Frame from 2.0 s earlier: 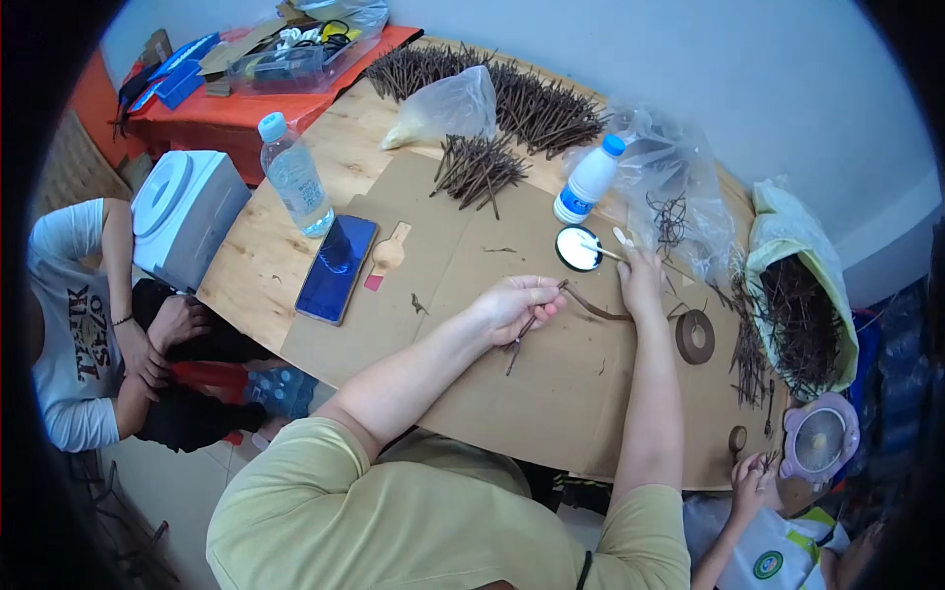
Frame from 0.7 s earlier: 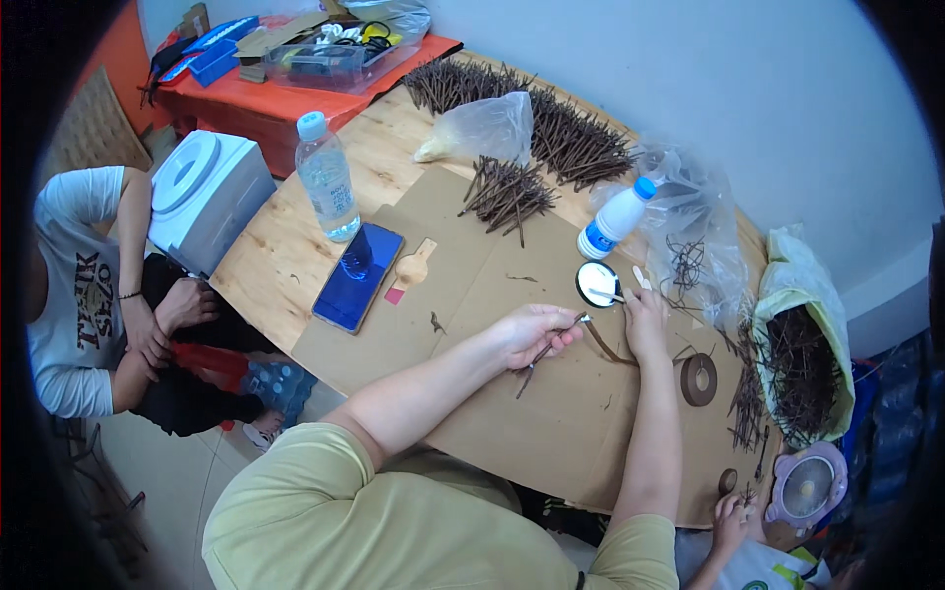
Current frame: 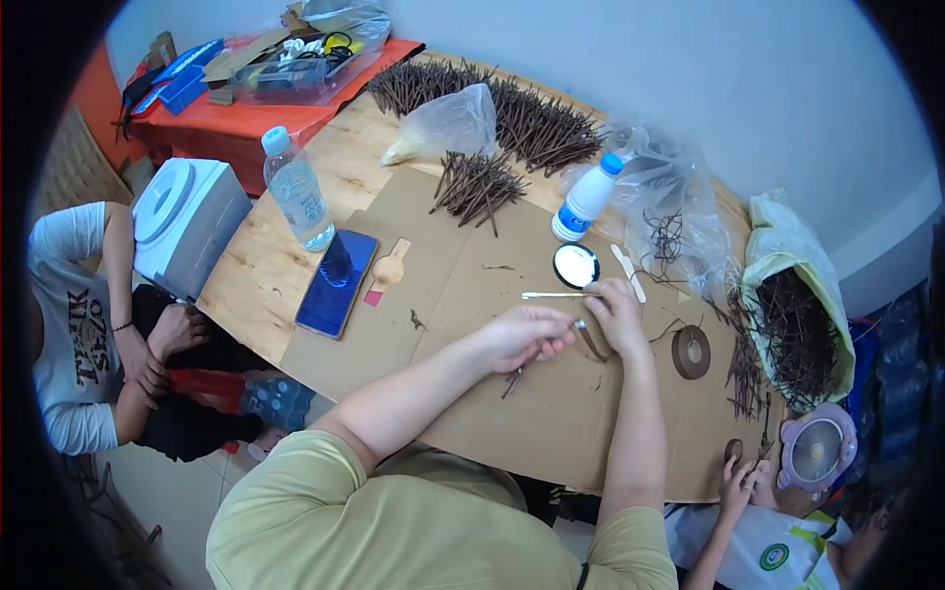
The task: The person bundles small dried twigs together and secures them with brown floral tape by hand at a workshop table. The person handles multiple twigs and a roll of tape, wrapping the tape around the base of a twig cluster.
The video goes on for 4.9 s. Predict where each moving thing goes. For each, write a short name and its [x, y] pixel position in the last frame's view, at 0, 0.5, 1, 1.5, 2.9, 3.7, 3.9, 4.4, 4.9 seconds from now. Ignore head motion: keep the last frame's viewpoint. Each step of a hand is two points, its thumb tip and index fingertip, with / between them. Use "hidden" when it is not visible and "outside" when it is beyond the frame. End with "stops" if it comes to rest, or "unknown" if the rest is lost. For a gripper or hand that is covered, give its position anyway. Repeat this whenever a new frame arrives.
brown twig cluster: [529, 361] [542, 382] [538, 359] [535, 351] [498, 293] [565, 372] [560, 370] [548, 365] [537, 329]
wooden glue applicator stick: [569, 295] [576, 289] [606, 279] [615, 282] stops
left hand: [564, 324]/[573, 323] [579, 358]/[587, 359] [566, 329]/[573, 328] [560, 322]/[569, 320] [557, 308]/[560, 295] [583, 336]/[580, 321] [570, 336]/[567, 321] [551, 332]/[549, 319] [522, 266]/[520, 254]
right hand: [593, 299]/[593, 291] [596, 294]/[598, 290] [623, 286]/[627, 285] [580, 317]/[574, 314] [569, 352]/[569, 347] [556, 393]/[564, 378] [561, 393]/[558, 381] [564, 390]/[546, 384] [529, 345]/[531, 314]

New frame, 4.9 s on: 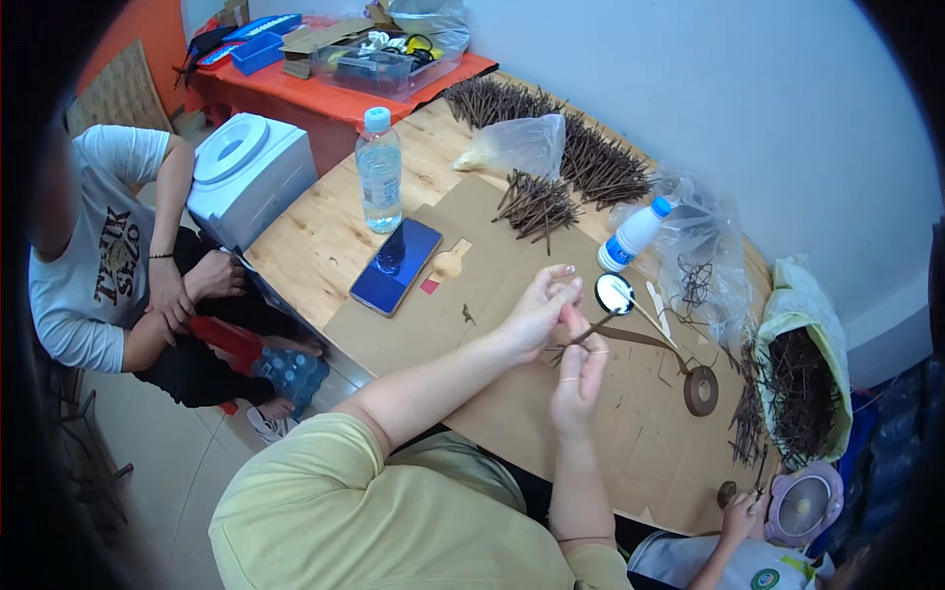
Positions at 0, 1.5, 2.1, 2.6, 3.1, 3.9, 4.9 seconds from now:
brown twig cluster: [585, 335] [552, 194] hidden hidden hidden hidden hidden
small clear plastic bag with pale contents: [517, 147] [517, 147] [505, 125] [468, 156] [453, 212] stops
left hand: [576, 281]/[573, 271] [514, 233]/[518, 237] [522, 233]/[525, 236] [518, 235]/[521, 237] [544, 254]/[544, 254] [545, 262]/[545, 264] [558, 289]/[564, 294]
right hand: [576, 347]/[582, 321] [567, 198]/[570, 184] [548, 56]/[533, 65] [497, 136]/[504, 120] [617, 334]/[619, 321] [738, 403]/[742, 405] [633, 324]/[638, 319]

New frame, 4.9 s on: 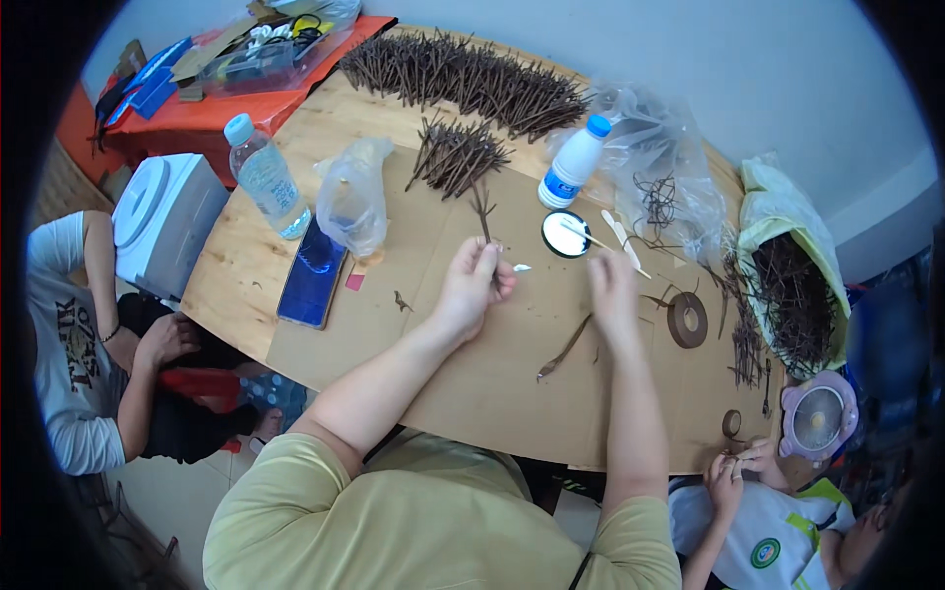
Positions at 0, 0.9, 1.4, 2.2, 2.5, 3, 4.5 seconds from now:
brown twig cluster: [486, 229] [521, 236] [518, 232] [493, 213] [490, 212] [491, 212] [503, 223]
wooden glue applicator stick: [604, 248] [561, 248] [561, 250] [605, 244] stops
left hand: [495, 248]/[505, 251] [511, 254]/[516, 255] [509, 251]/[513, 250] [487, 233]/[492, 234] [487, 235]/[489, 234] [488, 233]/[492, 234] [498, 244]/[505, 239]
right hand: [595, 266]/[600, 258] [579, 259]/[580, 254] [578, 260]/[576, 253] [620, 254]/[619, 240] [526, 299]/[547, 266] [507, 310]/[531, 272] [554, 306]/[551, 278]

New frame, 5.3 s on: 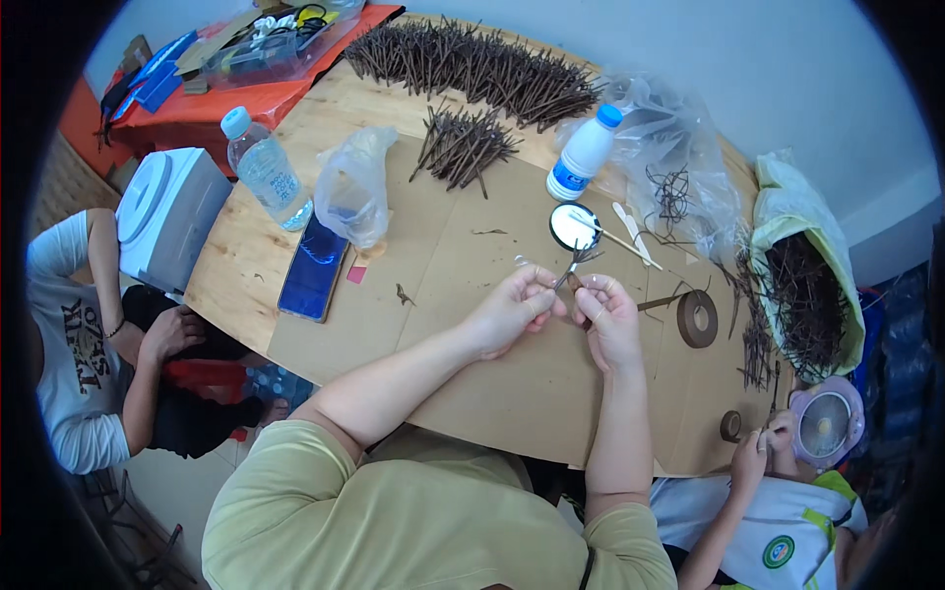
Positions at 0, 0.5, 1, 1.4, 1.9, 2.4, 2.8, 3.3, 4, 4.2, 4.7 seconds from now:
brown twig cluster: [570, 271] [575, 280] [576, 278] [575, 278] [579, 285] [580, 288] [584, 284] [582, 283] [578, 282] [581, 288] [586, 292]
left hand: [553, 295]/[556, 283] [553, 299]/[559, 278] [554, 301]/[573, 271] [553, 300]/[570, 274] [555, 307]/[570, 285] [557, 308]/[574, 292] [562, 305]/[575, 280] [558, 304]/[573, 287] [554, 300]/[566, 287] [554, 304]/[569, 292] [564, 308]/[576, 294]

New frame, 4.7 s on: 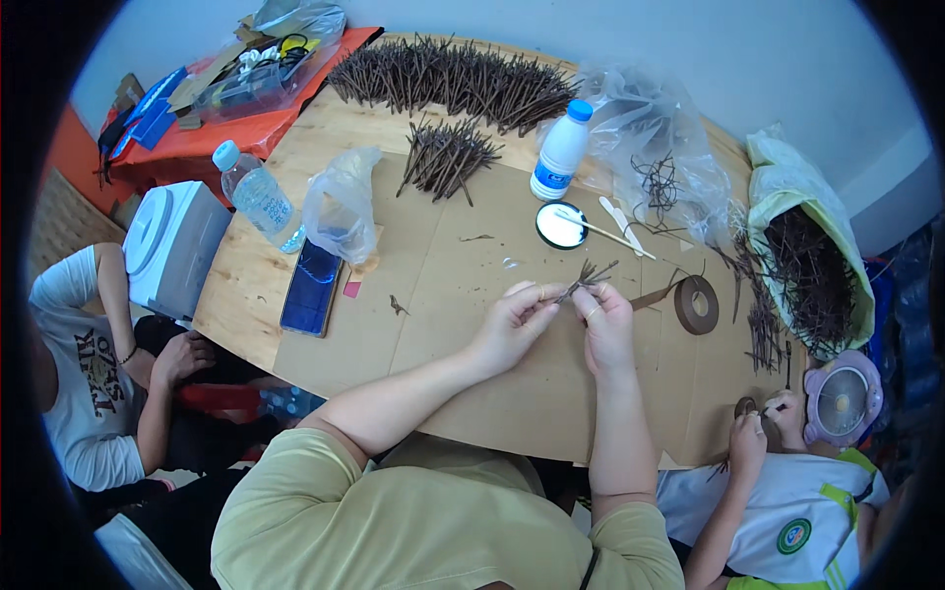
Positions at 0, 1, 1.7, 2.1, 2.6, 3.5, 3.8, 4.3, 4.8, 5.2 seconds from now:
brown twig cluster: [573, 288] [566, 279] [563, 270] [538, 249] [544, 255] [555, 264] [554, 276] [564, 284] stops
roll of brown floral tape: [697, 304] [697, 304] [697, 304] [697, 304] [743, 296] [728, 317] stops
left hand: [551, 305]/[563, 290] [548, 302]/[557, 285] [540, 294]/[551, 275] [517, 279]/[527, 255] [520, 285]/[532, 260] [522, 290]/[537, 270] [526, 298]/[542, 279] [541, 301]/[552, 281] [541, 300]/[552, 283] [546, 303]/[548, 289]
right hand: [578, 291]/[576, 288] [579, 299]/[579, 287] [580, 297]/[578, 281] [646, 289]/[665, 272] [730, 278]/[747, 278] [561, 287]/[563, 282] [561, 288]/[562, 279] [570, 293]/[571, 287] [569, 291]/[568, 284] [564, 300]/[558, 292]

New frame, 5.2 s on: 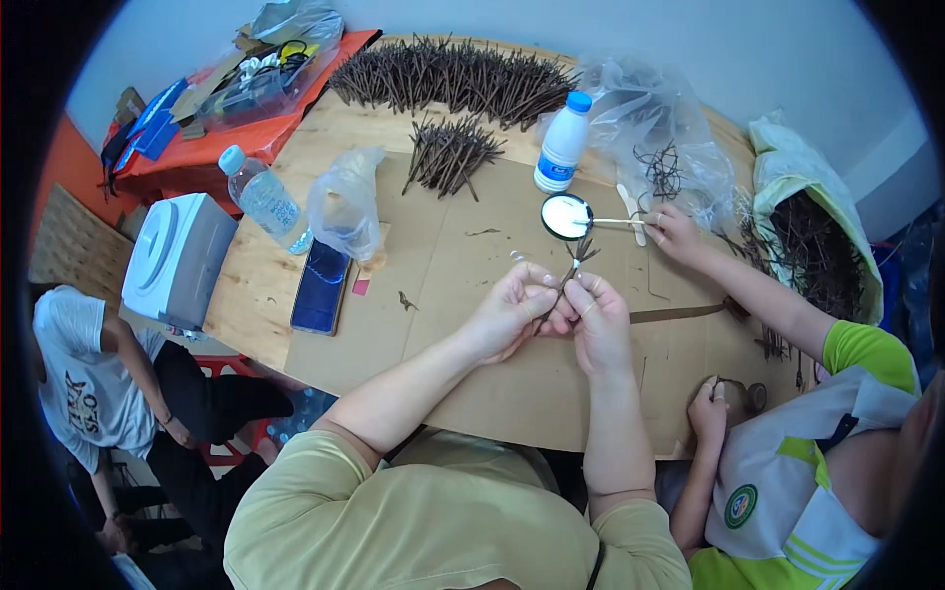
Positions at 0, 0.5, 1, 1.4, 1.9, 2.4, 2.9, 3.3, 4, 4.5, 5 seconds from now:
brown twig cluster: [570, 273] [577, 273] [568, 285] [541, 298] [554, 291] [540, 294] [542, 294] stops
left hand: [553, 293]/[555, 279] [558, 303]/[559, 284] [547, 284]/[541, 256] [543, 281]/[540, 256] [545, 276]/[550, 263] [544, 285]/[543, 289] [540, 284]/[550, 291] [547, 279]/[551, 285] [538, 280]/[553, 289] [545, 278]/[546, 287] [545, 276]/[555, 292]
right hand: [571, 290]/[565, 282] [580, 282]/[578, 278] [571, 286]/[574, 283] [546, 300]/[550, 295] [558, 297]/[553, 294] [550, 303]/[550, 298] [549, 308]/[548, 306] stops

